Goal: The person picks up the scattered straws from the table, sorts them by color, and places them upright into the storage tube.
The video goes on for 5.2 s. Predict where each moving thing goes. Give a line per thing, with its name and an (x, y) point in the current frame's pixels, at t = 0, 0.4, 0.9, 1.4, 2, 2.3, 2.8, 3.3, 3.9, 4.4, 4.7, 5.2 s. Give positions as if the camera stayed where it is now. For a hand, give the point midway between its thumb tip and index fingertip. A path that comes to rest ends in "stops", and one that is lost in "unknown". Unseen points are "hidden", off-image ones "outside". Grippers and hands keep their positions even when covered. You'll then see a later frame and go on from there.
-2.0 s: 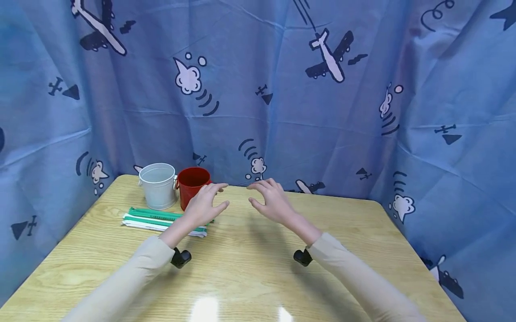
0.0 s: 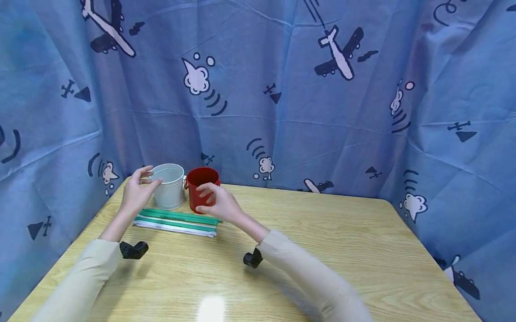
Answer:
green wrapped straw: (176, 224) (176, 224) (176, 224) (176, 224) (176, 224) (176, 224) (176, 224) (176, 224) (173, 225) (176, 225) (179, 220) (185, 216)
left hand: (165, 171) (161, 171) (161, 175) (164, 178) (168, 179) stops
right hand: (206, 199) (202, 202) (198, 210) (194, 217) (195, 221) (195, 223) (192, 225) (191, 226) (192, 227) (201, 227) (208, 226) (215, 220)

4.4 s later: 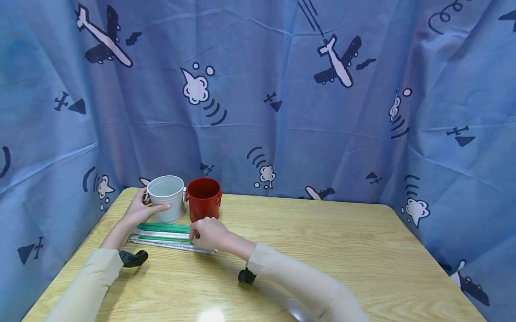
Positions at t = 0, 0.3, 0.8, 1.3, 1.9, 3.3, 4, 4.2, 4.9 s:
green wrapped straw: (177, 240) (181, 234) (187, 230) (189, 208) (178, 180) (165, 161) (160, 170) (156, 177) (149, 180)
right hand: (202, 239) (209, 238) (217, 232) (211, 214) (195, 189) (177, 171) (174, 180) stops

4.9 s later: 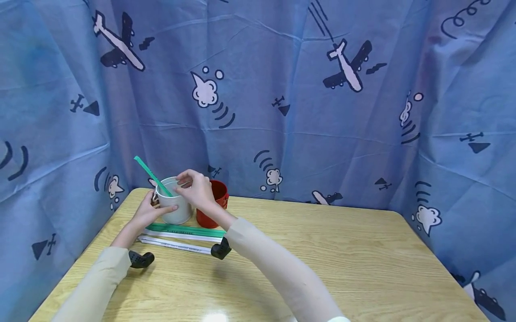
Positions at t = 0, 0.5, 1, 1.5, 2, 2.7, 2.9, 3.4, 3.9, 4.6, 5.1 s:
green wrapped straw: (186, 231) (186, 231) (186, 231) (186, 231) (186, 231) (184, 235) (184, 235) (184, 234) (187, 234) (202, 232) (203, 218)
right hand: (185, 183) (191, 194) (191, 209) (196, 222) (200, 232) (199, 237) (199, 237) (199, 236) (203, 234) (218, 233) (220, 221)

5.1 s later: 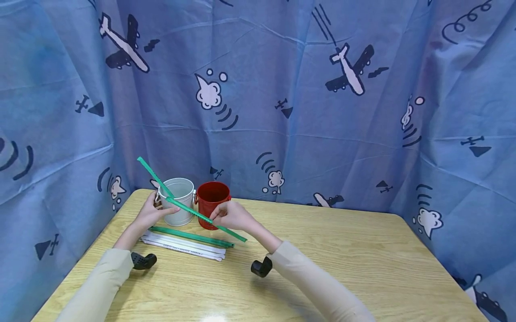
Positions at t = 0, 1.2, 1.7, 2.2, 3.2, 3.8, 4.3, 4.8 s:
green wrapped straw: (206, 219) (180, 173) (175, 157) (168, 162) (161, 179) stops
right hand: (222, 222) (196, 181) (190, 166) (182, 171) (182, 186) (190, 199) (193, 212) (199, 223)

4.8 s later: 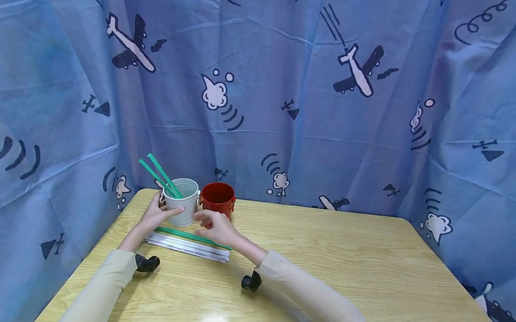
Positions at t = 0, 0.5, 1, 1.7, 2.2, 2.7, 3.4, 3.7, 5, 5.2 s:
green wrapped straw: (193, 238) (193, 238) (193, 238) (193, 238) (195, 235) (203, 235) (212, 235) (208, 228) (185, 184) (184, 180)
right hand: (204, 224) (209, 233) (210, 237) (213, 239) (214, 237) (219, 236) (228, 236) (225, 231) (202, 191) (200, 187)

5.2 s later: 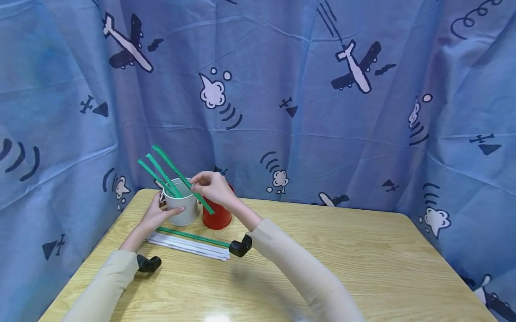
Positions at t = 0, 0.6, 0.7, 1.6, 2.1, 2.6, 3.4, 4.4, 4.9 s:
green wrapped straw: (184, 180) (179, 155) (178, 154) (168, 170) (166, 177) stops
right hand: (200, 186) (193, 164) (192, 162) (185, 180) (183, 185) (183, 186) (192, 202) (203, 228) (205, 235)

